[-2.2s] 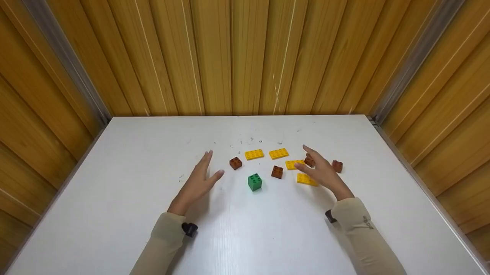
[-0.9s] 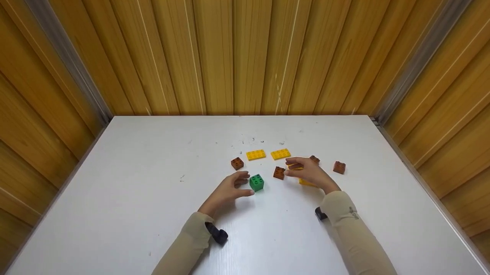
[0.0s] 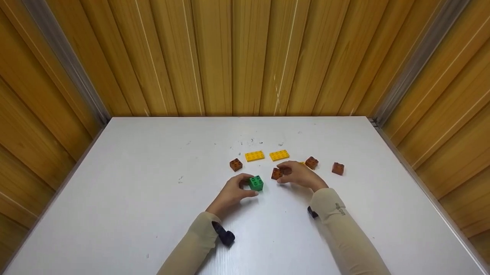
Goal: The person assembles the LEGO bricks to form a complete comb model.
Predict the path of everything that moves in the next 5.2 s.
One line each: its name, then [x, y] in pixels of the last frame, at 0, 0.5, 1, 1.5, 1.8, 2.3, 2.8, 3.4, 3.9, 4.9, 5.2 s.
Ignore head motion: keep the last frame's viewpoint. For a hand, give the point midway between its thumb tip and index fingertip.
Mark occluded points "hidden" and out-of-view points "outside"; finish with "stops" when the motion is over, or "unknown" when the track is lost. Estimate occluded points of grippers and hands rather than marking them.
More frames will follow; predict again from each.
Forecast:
green LEGO brick: [256, 183] [256, 183] [255, 185] [254, 186] [254, 187] [253, 189] [252, 191] [251, 193] [252, 195] stops
brown square LEGO brick: [277, 174] [277, 174] [277, 174] [275, 175] [274, 175] [271, 174] [265, 177] [259, 184] [255, 188] stops
left hand: [261, 188] [260, 187] [259, 188] [258, 190] [257, 190] [255, 192] [254, 194] stops
right hand: [281, 176] [279, 177] [279, 177] [277, 177] [276, 176] [274, 176] [268, 180] [262, 188] [258, 191] stops

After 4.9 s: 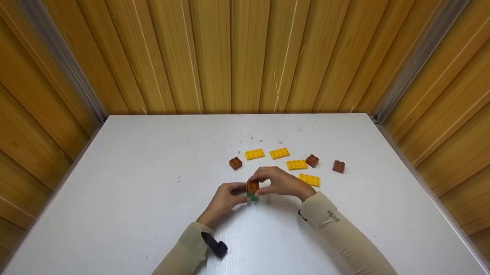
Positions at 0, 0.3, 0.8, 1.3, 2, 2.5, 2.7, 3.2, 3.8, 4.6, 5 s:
right hand: [256, 192] [256, 193] [255, 196] [256, 197] [255, 197] [256, 197] [256, 197] [256, 197] [255, 197] [269, 184] [281, 174]

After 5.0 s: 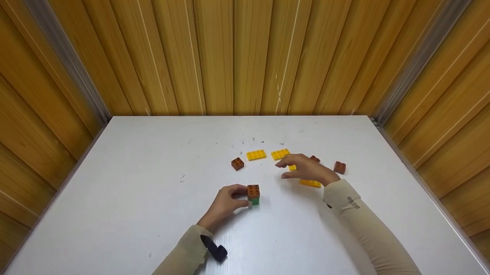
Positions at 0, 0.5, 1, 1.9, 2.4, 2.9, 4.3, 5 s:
yellow LEGO plate: [293, 167] [293, 167] [293, 167] [298, 165] [297, 165] [297, 165] [289, 167] [280, 172]
right hand: [283, 174] [291, 169] [296, 168] [300, 169] [299, 169] [299, 170] [290, 171] [282, 177]

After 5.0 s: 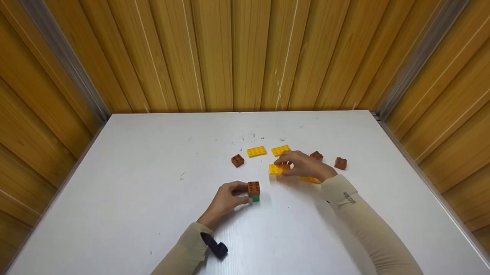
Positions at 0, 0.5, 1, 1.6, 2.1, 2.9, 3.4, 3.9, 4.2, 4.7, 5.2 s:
yellow LEGO plate: [279, 169] [273, 173] [269, 175] [264, 180] [261, 182] stops
right hand: [282, 173] [275, 178] [271, 180] [266, 185] [263, 188] stops

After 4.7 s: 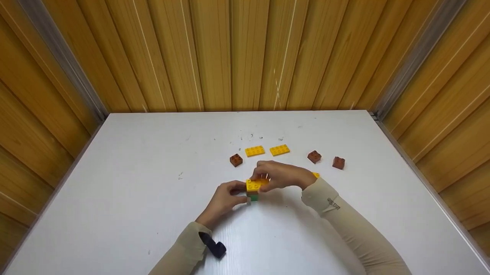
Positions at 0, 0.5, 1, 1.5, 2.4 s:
right hand: [261, 190] [259, 189] [258, 187] [258, 187] [272, 170]

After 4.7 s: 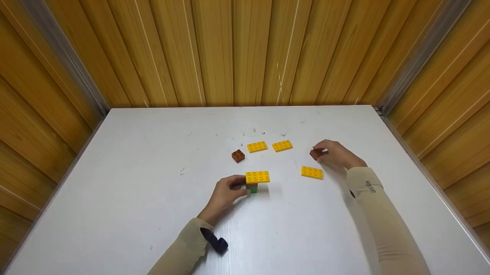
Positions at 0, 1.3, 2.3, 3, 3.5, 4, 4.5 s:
brown square LEGO brick: [316, 154] [311, 156] [303, 156] [291, 157] [284, 160] [277, 162] [267, 167]
right hand: [320, 156] [312, 161] [304, 159] [293, 160] [285, 163] [278, 167] [268, 170]

